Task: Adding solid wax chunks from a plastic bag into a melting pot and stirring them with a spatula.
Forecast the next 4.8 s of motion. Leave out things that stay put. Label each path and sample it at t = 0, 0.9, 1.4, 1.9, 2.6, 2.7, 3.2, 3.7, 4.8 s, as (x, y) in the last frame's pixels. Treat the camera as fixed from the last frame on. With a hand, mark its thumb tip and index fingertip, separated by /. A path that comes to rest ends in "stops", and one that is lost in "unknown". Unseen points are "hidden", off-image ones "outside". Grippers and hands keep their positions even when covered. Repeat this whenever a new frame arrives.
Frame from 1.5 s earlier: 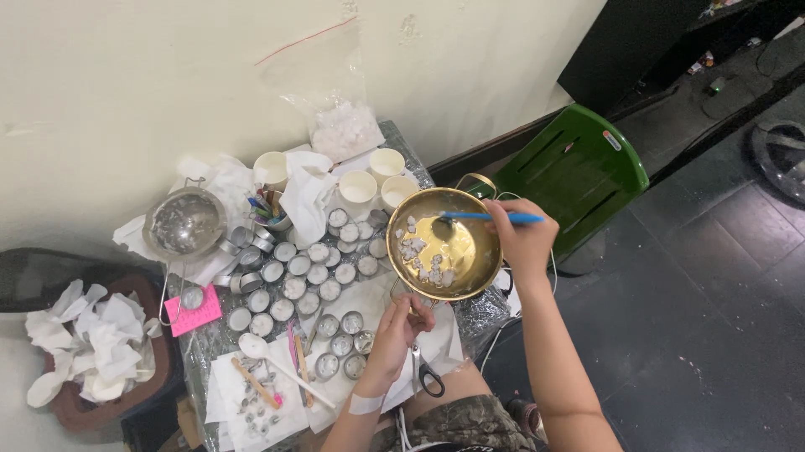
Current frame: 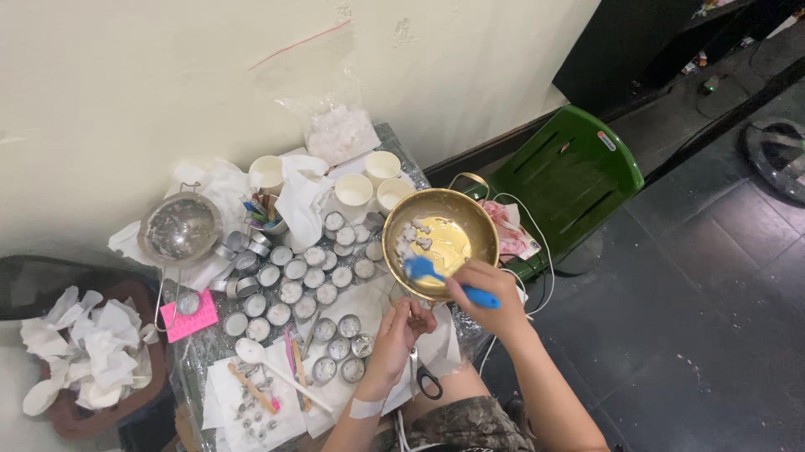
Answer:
blue silicone spatula: (450, 282) (479, 279) (435, 255) (445, 217) (487, 222) (479, 216) (492, 211) (460, 189) (435, 202)
right hand: (449, 281)/(455, 283) (481, 262)/(477, 274) (428, 244)/(435, 253) (437, 208)/(447, 212) (491, 214)/(492, 213) (481, 207)/(484, 208) (493, 192)/(497, 202) (454, 185)/(466, 180) (429, 199)/(439, 196)

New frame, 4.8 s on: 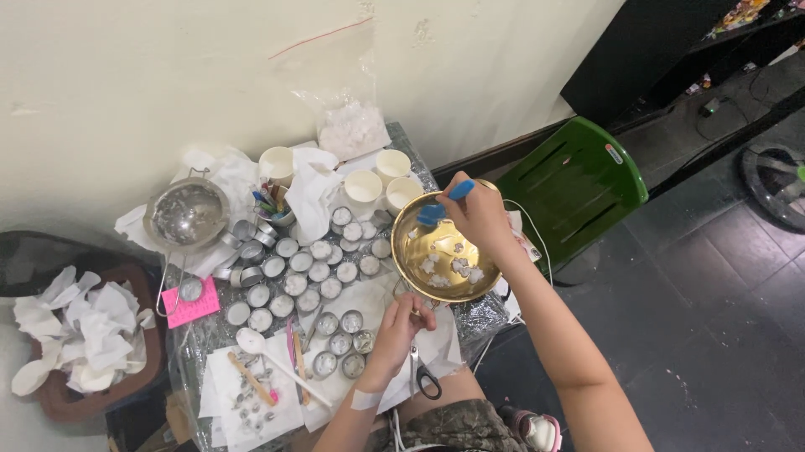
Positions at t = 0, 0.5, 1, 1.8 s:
blue silicone spatula: (447, 202) (502, 204) (488, 190) (482, 193)
right hand: (441, 199)/(452, 196) (494, 193)/(508, 199) (481, 170)/(491, 180) (476, 184)/(482, 182)

